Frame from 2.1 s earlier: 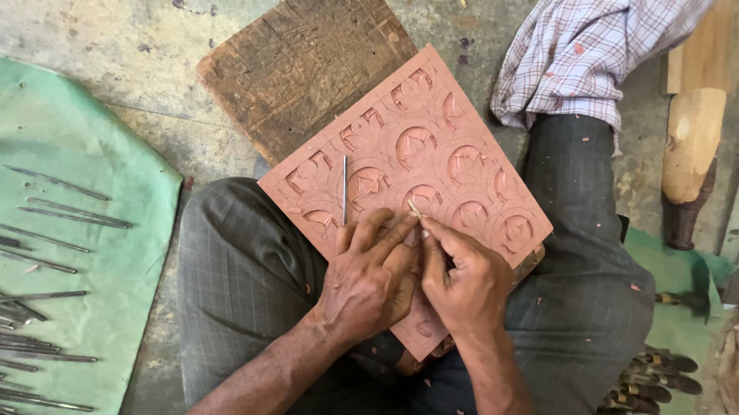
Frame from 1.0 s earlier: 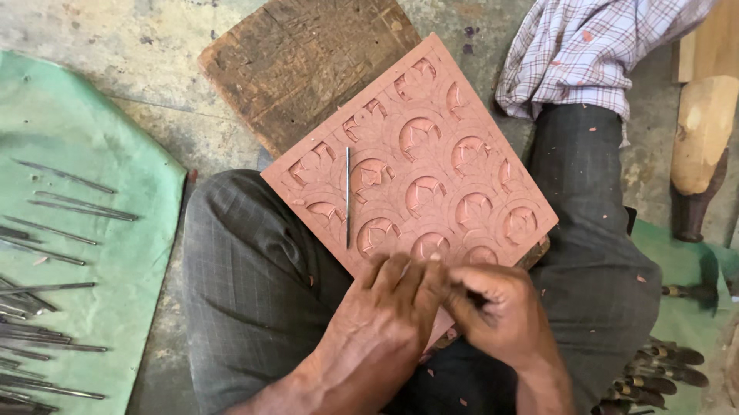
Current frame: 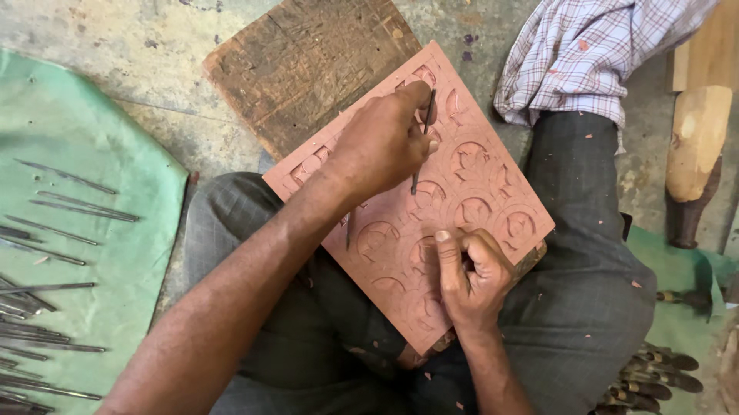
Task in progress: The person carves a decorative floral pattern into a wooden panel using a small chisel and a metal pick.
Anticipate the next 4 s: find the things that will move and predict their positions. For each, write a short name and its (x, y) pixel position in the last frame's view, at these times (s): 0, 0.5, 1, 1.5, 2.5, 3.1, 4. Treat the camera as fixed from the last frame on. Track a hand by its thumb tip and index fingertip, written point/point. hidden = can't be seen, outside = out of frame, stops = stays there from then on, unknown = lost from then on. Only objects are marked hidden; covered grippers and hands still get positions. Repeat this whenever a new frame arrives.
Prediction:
small steel chisel: (424, 141) (420, 142) (416, 143) (412, 145) (417, 143) (407, 155) (404, 149)
left hand: (439, 142)/(425, 117) (430, 143)/(417, 125) (428, 142)/(408, 135) (426, 146)/(403, 138) (429, 146)/(415, 126) (415, 160)/(403, 160) (414, 148)/(397, 136)

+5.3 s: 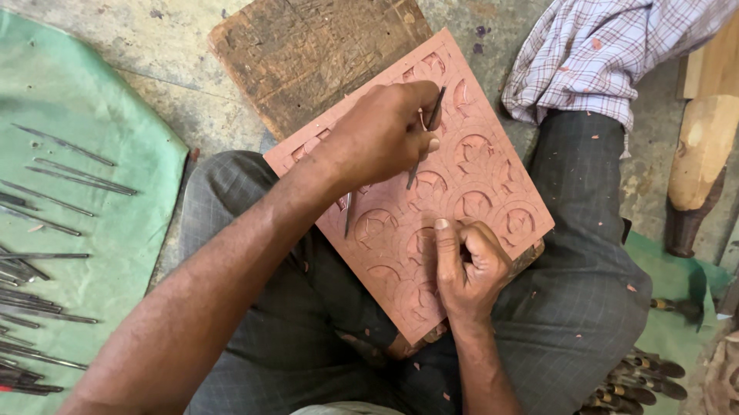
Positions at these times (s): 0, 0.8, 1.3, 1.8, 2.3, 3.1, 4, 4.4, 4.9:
small steel chisel: (426, 137) (415, 144) (397, 157) (404, 150) (385, 156) (400, 188) (489, 248) (449, 212) (422, 207)
left hand: (439, 141)/(421, 125) (427, 148)/(406, 142) (406, 151)/(392, 149) (416, 150)/(395, 142) (398, 155)/(387, 152) (412, 190)/(407, 181) (430, 250)/(425, 196) (414, 279)/(421, 259) (409, 263)/(416, 237)
right hand: (444, 220)/(453, 248) (443, 221)/(453, 250) (443, 221)/(452, 246) (444, 221)/(450, 249) (444, 221)/(451, 246) (447, 223)/(451, 243) (500, 277)/(499, 243) (453, 238)/(459, 213) (436, 232)/(438, 216)

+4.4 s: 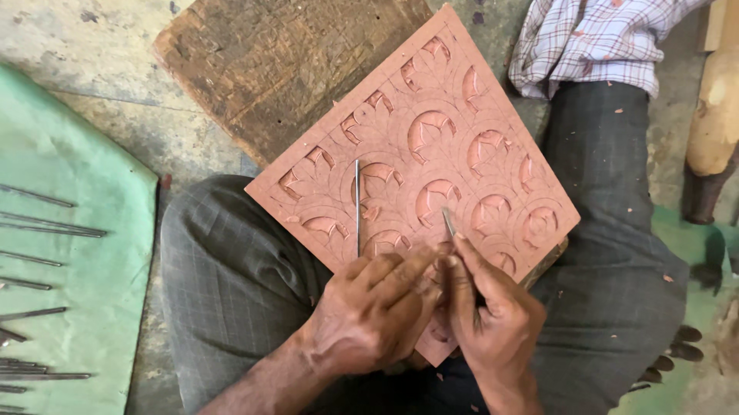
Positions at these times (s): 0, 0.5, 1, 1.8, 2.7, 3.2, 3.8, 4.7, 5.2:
small steel chisel: (453, 232) (422, 229) (423, 221) (423, 222) (421, 214) (445, 225) (419, 224) (417, 228) (417, 218)
left hand: (418, 309)/(424, 287) (411, 293)/(418, 267) (407, 293)/(415, 260) (405, 291)/(412, 263) (401, 286)/(411, 259) (413, 274)/(414, 257) (409, 284)/(413, 265) (409, 277)/(408, 268) (400, 281)/(408, 257)
right hand: (458, 260)/(464, 233) (439, 258)/(441, 239) (434, 249)/(436, 230) (434, 248)/(437, 229) (427, 240)/(434, 222) (449, 254)/(452, 231) (433, 253)/(436, 234) (428, 256)/(429, 236) (426, 244)/(429, 225)

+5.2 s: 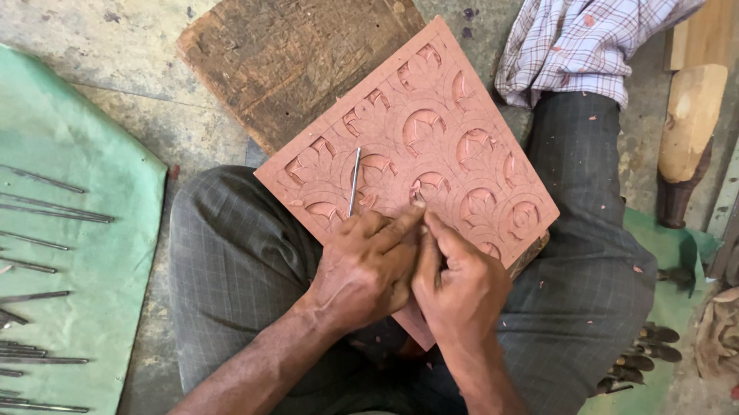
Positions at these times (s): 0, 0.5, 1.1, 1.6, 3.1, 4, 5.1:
small steel chisel: (419, 203) (417, 213) (430, 213) (420, 219) hidden (418, 136) (418, 146)
left hand: (403, 262)/(411, 239) (407, 261)/(401, 259) (407, 264)/(407, 253) (409, 263)/(400, 264) (435, 318)/(456, 273) (425, 146)/(412, 120) (422, 150)/(418, 138)
right hand: (427, 227)/(430, 209) (424, 240)/(425, 219) (431, 231)/(435, 211) (426, 246)/(430, 227) (464, 289)/(458, 275) (449, 246)/(454, 241) (450, 239)/(456, 246)

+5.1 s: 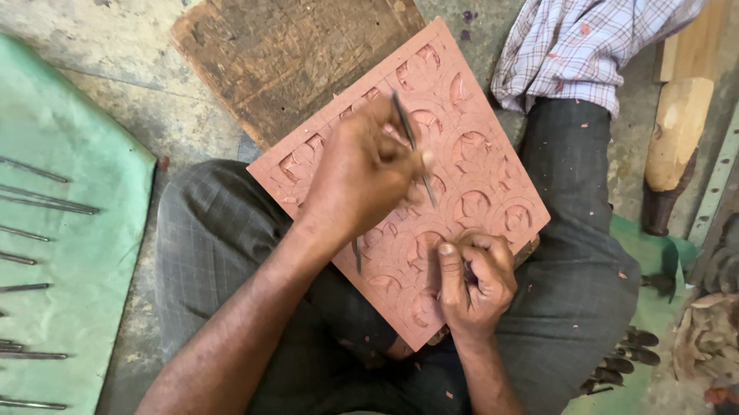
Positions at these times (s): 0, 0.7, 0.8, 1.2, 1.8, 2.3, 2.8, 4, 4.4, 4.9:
small steel chisel: (413, 148) (415, 139) (409, 141) (403, 151) (416, 139) (401, 163) (402, 150) (401, 157) (386, 147) (404, 138)
left hand: (418, 152)/(414, 139) (419, 152)/(406, 126) (417, 153)/(405, 137) (410, 157)/(406, 145) (420, 154)/(413, 122) (409, 165)/(400, 161) (410, 160)/(397, 142) (409, 168)/(395, 153) (401, 156)/(389, 147) (410, 150)/(405, 143)

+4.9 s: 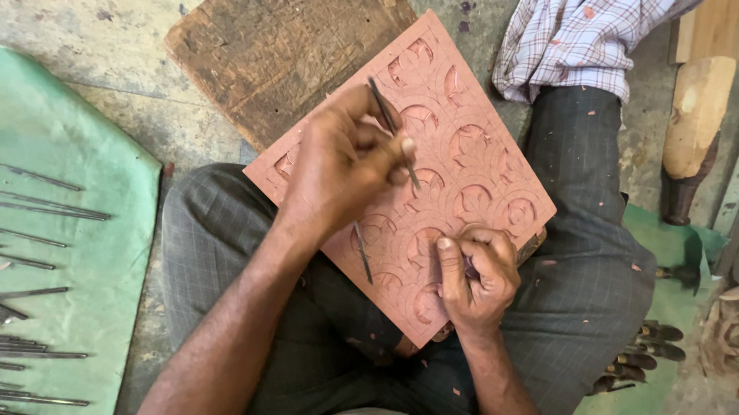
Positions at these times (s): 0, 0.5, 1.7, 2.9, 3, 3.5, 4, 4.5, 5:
carved pink wooden panel: (402, 182) (402, 182) (387, 193) stops
small steel chisel: (395, 134) (414, 154) hidden (421, 186) (422, 189) (435, 204) (431, 193) (423, 186) (464, 168)
left hand: (401, 145)/(397, 139) (420, 160)/(412, 147) (408, 274)/(402, 242) (427, 263)/(421, 257) (426, 262)/(422, 252) (428, 264)/(419, 258) (431, 262)/(422, 258) (431, 262)/(423, 253) (427, 259)/(417, 257)
right hand: (440, 236)/(449, 244) (441, 239)/(450, 245) (478, 283)/(450, 258) (444, 204)/(435, 189) (440, 201)/(433, 186) (453, 206)/(449, 189) (456, 211)/(446, 195) (453, 204)/(438, 186) (474, 188)/(467, 172)

